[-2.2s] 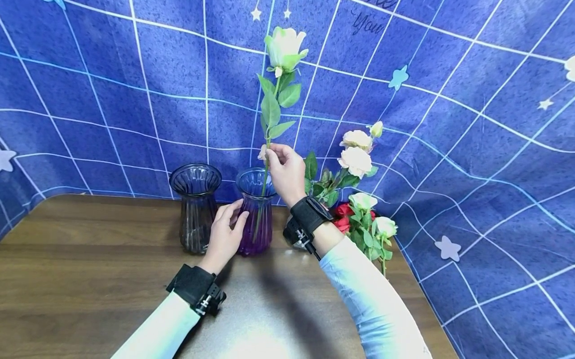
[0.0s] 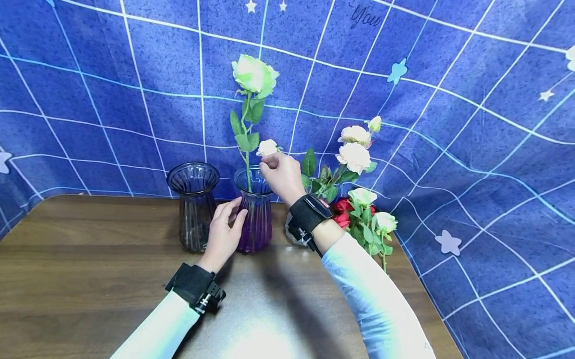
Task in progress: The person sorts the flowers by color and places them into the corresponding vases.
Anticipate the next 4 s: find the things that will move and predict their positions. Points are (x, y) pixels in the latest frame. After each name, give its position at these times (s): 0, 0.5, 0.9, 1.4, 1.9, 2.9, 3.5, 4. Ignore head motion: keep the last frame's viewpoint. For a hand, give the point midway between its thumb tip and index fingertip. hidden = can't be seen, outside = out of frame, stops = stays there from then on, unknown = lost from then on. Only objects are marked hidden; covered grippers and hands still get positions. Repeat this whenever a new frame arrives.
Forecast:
pale green rose: (369, 240) (369, 240) (369, 240) (369, 240) (369, 240) (369, 240) (381, 258) (377, 259)
right hand: (256, 162) (279, 155) (311, 146) (366, 157) (376, 208) (368, 256) stops

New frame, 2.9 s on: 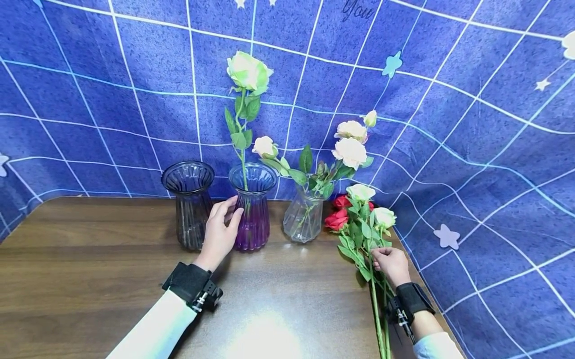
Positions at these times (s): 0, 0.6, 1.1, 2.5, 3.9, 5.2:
pale green rose: (370, 255) (366, 254) (364, 254) (386, 241) (400, 188) (366, 61)
right hand: (367, 252) (363, 254) (364, 253) (387, 229) (391, 178) (356, 62)

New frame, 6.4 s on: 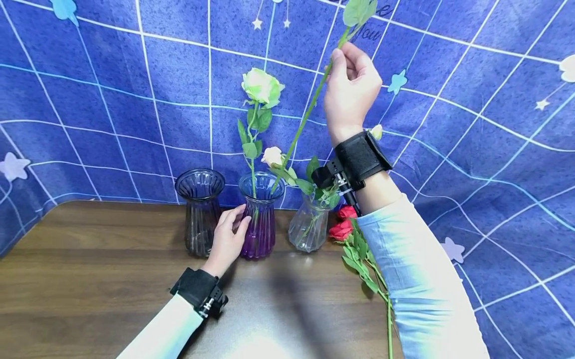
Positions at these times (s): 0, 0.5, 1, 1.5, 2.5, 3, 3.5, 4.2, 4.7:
pale green rose: (338, 49) (324, 66) (308, 82) (297, 105) (284, 136) (277, 142) (274, 144) (273, 146) (279, 147)
right hand: (331, 47) (316, 63) (301, 81) (291, 104) (277, 136) (269, 148) (266, 155) (266, 154) (273, 158)

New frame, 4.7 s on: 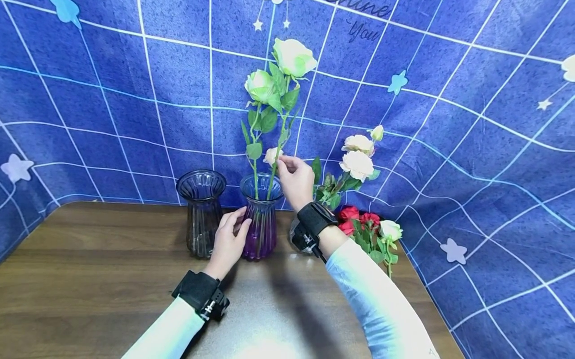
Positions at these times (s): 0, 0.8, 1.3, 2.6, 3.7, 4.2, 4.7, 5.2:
right hand: (274, 158) (313, 148) (355, 157) (402, 218) (396, 259) (389, 266) (384, 271) (385, 273)

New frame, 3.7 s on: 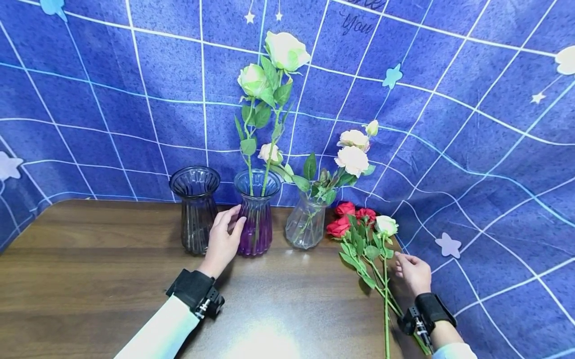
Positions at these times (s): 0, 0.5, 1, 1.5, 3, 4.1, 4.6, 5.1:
pale green rose: (385, 265) (385, 265) (384, 264) (384, 264) (400, 234) (379, 157) (371, 97) (358, 70)
right hand: (391, 255) (385, 261) (380, 267) (380, 268) (392, 220) (369, 142) (363, 87) (352, 59)

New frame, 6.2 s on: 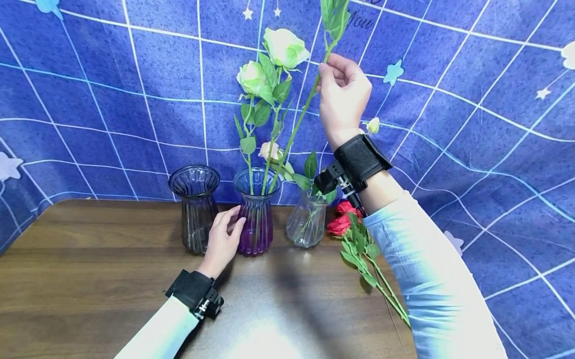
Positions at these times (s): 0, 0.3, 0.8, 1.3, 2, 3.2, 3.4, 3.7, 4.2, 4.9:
pale green rose: (321, 73) (317, 82) (307, 100) (296, 117) (288, 134) (280, 153) (278, 157) (276, 161) stops
right hand: (318, 61) (315, 71) (304, 89) (293, 108) (283, 127) (275, 147) (273, 150) (272, 154) stops

